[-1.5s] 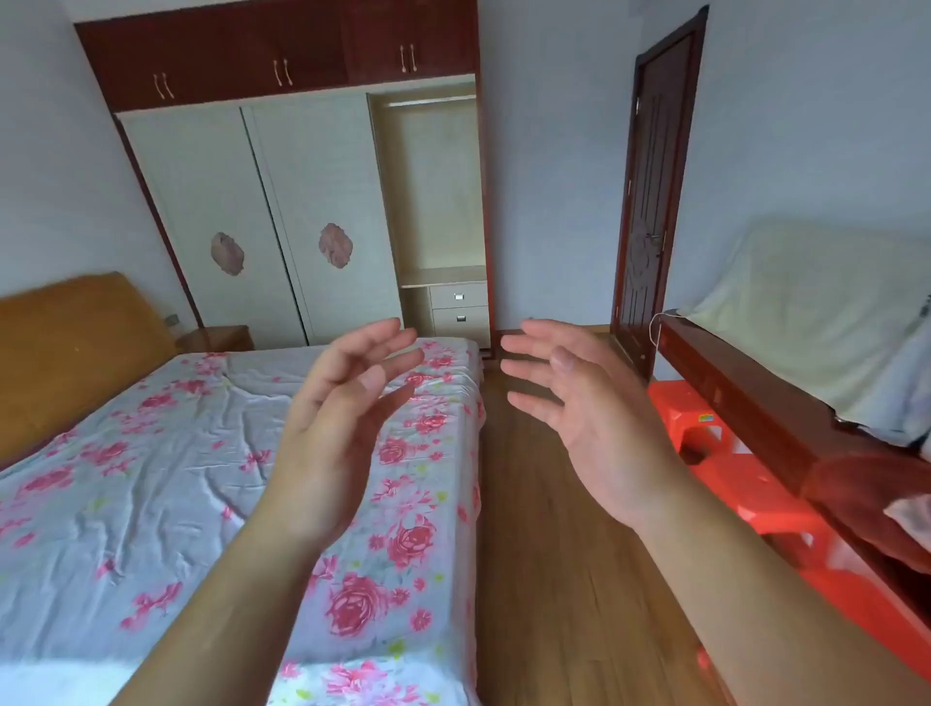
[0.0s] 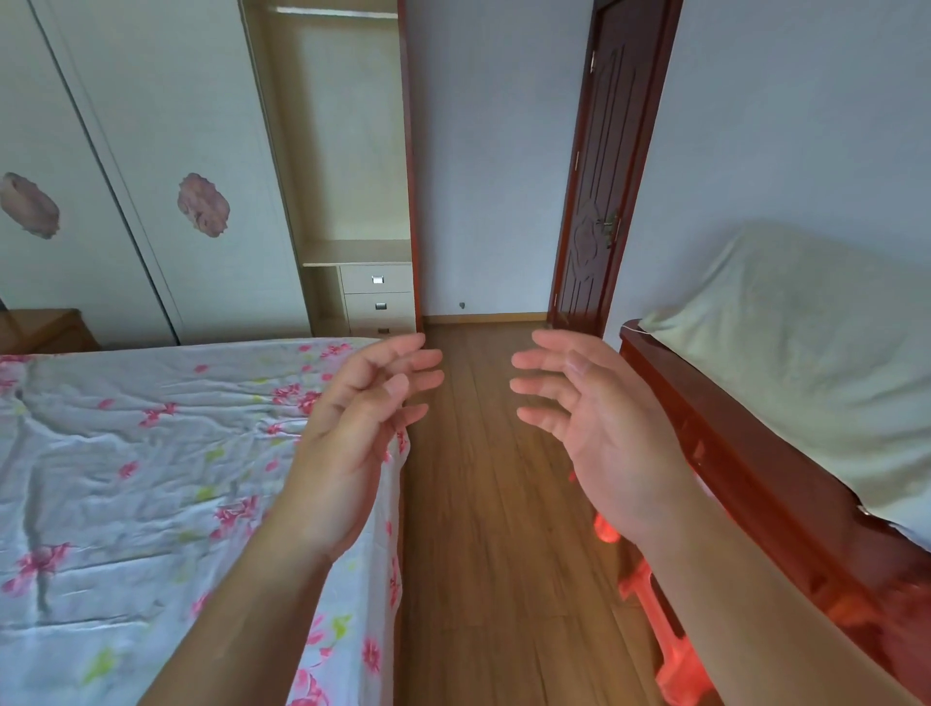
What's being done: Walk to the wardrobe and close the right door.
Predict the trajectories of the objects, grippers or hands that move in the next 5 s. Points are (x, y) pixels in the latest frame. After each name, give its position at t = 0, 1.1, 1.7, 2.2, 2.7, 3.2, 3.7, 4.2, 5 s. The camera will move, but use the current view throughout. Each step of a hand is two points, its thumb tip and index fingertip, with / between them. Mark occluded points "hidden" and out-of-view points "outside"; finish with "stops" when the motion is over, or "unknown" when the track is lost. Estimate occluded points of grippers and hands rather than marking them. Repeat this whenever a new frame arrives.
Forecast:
left hand: (403, 385)/(425, 344) (475, 228)/(484, 223) (434, 212)/(442, 207) (408, 186)/(413, 183) (421, 177)/(425, 175) (448, 158)/(450, 156) (416, 163)/(420, 160) (374, 154)/(376, 154) (339, 150)/(339, 150)
right hand: (560, 360)/(529, 339) (565, 222)/(550, 220) (496, 208)/(485, 207) (458, 183)/(451, 184) (471, 175)/(465, 175) (481, 161)/(475, 160) (451, 161)/(447, 160) (403, 153)/(399, 153) (358, 148)/(354, 148)

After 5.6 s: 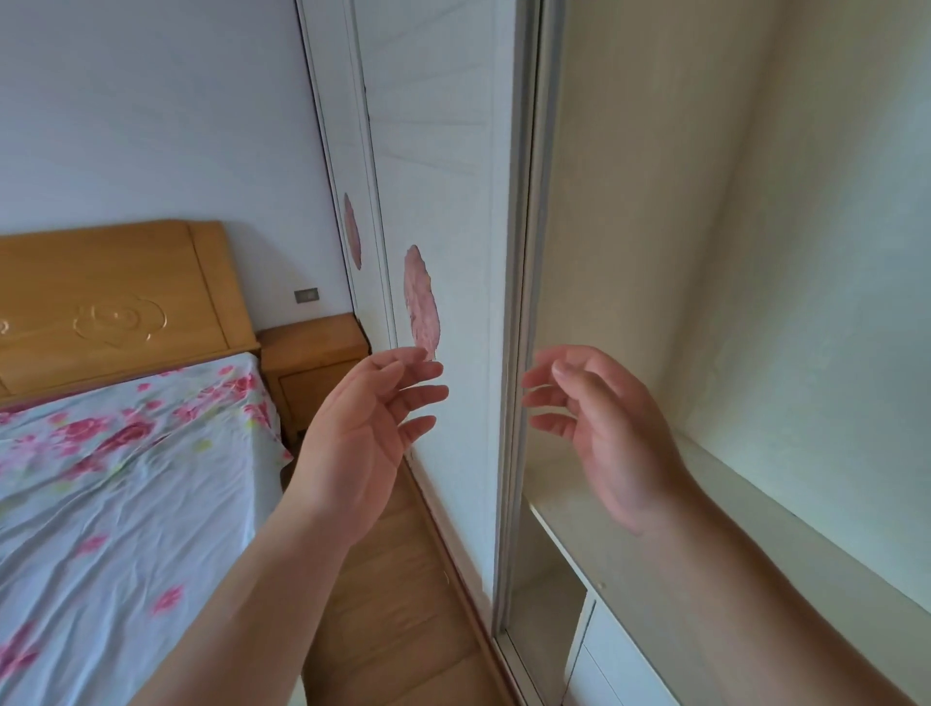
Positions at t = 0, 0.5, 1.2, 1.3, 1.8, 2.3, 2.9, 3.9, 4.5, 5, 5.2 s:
white sliding wardrobe door with pink emblem: (433, 284) (433, 284) (433, 284) (465, 248) (471, 255) (471, 257) (473, 256) (522, 275) (563, 290) (595, 310) (620, 316)
left hand: (393, 371)/(427, 357) (328, 270)/(348, 265) (353, 237)/(370, 236) (362, 238)/(382, 239) (369, 240)/(388, 239) (377, 244)/(395, 244) (397, 248)/(413, 245) (474, 287)/(494, 285) (547, 331)/(578, 328) (621, 390)/(662, 391) (677, 420)/(723, 424)
right hand: (557, 367)/(531, 361) (408, 268)/(401, 266) (447, 270)/(457, 256) (456, 264)/(463, 255) (474, 267)/(476, 253) (473, 264)/(475, 250) (487, 272)/(485, 256) (571, 328)/(566, 303) (674, 396)/(656, 352) (796, 486)/(774, 419) (875, 543)/(847, 456)

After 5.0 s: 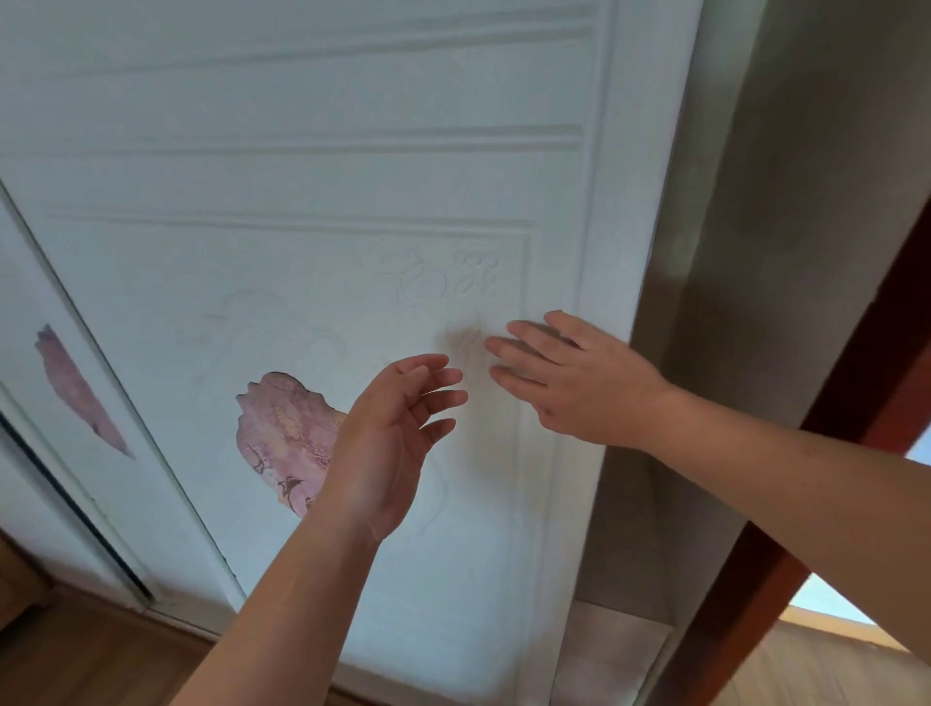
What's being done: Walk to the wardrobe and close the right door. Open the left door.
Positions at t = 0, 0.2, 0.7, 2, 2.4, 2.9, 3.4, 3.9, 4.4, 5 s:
white sliding wardrobe door with pink emblem: (327, 328) (363, 324) (460, 336) (493, 338) (475, 339) stops
left hand: (421, 375)/(446, 362) (470, 376)/(495, 364) (568, 379)/(599, 372) (543, 384)/(569, 373) (338, 400)/(367, 385) (17, 424)/(63, 404) outside outside outside outside
right hand: (538, 385)/(507, 350) (582, 394)/(549, 353) (705, 403)/(665, 364) (676, 414)/(645, 375) (445, 421)/(432, 378) (176, 428)/(165, 383) outside outside outside outside

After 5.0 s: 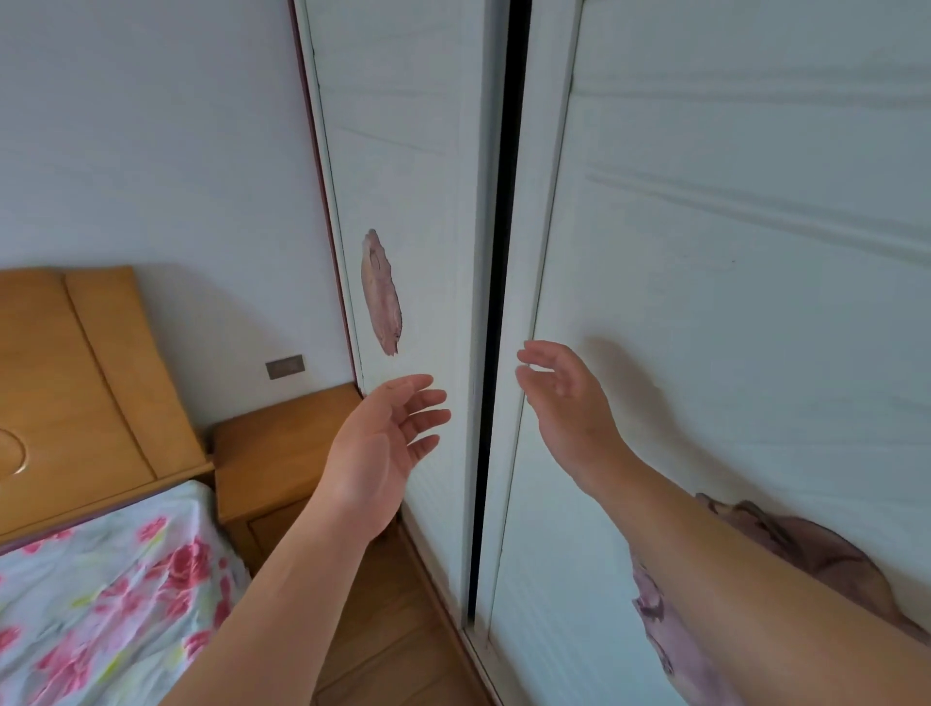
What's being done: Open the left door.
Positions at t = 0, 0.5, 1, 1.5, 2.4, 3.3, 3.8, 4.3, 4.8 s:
white sliding wardrobe door with pink emblem: (727, 364) (727, 364) (796, 370) (806, 382) outside outside outside outside outside
left hand: (405, 392)/(432, 379) (417, 303)/(437, 299) (429, 285)/(450, 282) (438, 279)/(461, 278) (533, 318)/(557, 321) (701, 402)/(743, 416) (758, 461)/(806, 479) (845, 535)/(908, 566) outside
right hand: (521, 368)/(519, 347) (478, 320)/(483, 292) (519, 329)/(515, 291) (529, 340)/(525, 298) (641, 405)/(630, 358) (859, 559)/(826, 477) outside outside outside

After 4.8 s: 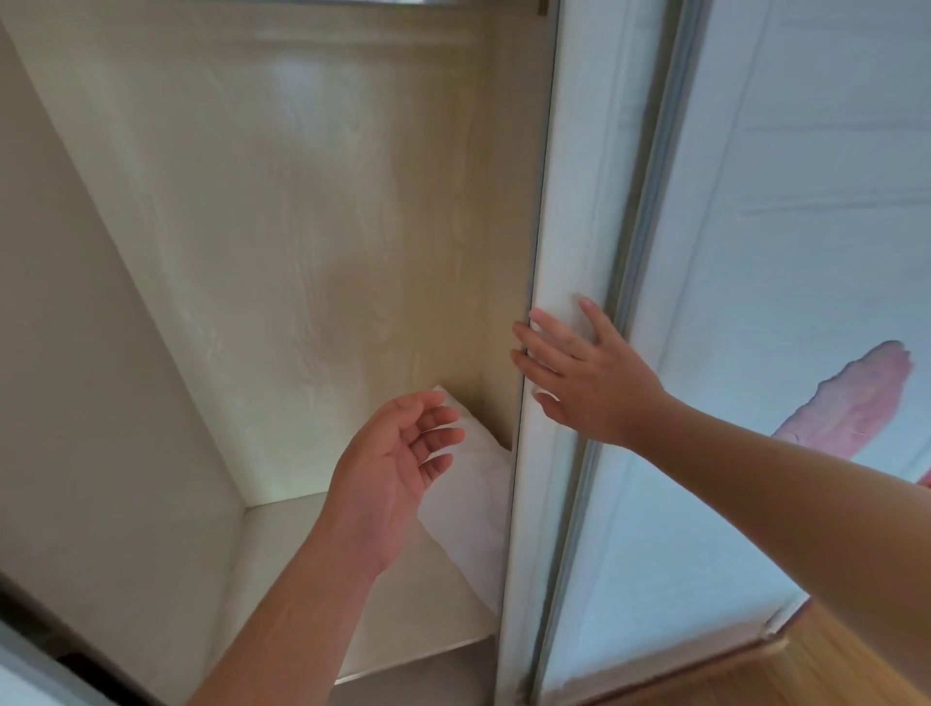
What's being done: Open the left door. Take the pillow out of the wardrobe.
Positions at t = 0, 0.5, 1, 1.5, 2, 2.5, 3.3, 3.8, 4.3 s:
white sliding wardrobe door with pink emblem: (570, 320) (596, 314) (546, 425) stops
white pillow: (474, 502) (474, 502) (474, 502) (474, 502) (474, 502) (474, 502) (474, 497) (459, 503) (423, 545)
left hand: (422, 409)/(448, 399) (442, 410)/(469, 402) (414, 415)/(439, 405) (317, 421)/(340, 416) (349, 421)/(362, 418) (388, 410)/(402, 407) (384, 411)/(398, 411) (376, 399)/(389, 397) (340, 389)/(355, 388)
right hand: (543, 384)/(528, 342) (574, 381)/(566, 339) (533, 388)/(527, 351) (432, 427)/(439, 388) (436, 455)/(455, 436) (497, 483)/(500, 461) (502, 487)/(499, 488) (478, 465)/(470, 462) (435, 446)/(422, 438)

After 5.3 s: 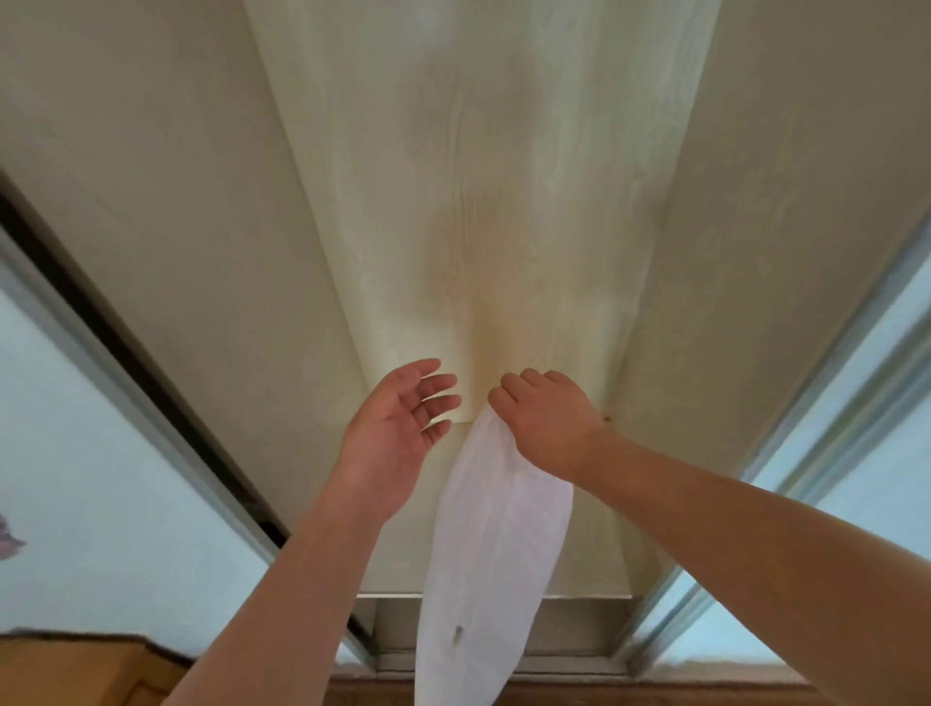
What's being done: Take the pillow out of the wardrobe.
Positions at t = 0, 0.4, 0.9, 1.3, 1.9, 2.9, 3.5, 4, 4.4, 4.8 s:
white pillow: (492, 550) (513, 546) (521, 647) outside outside outside hidden hidden hidden hidden
left hand: (418, 374)/(441, 364) (472, 389)/(486, 371) (398, 586)/(415, 533) outside unknown
right hand: (539, 423)/(515, 408) (559, 394)/(538, 393) (516, 502)/(494, 514) outside outside unknown

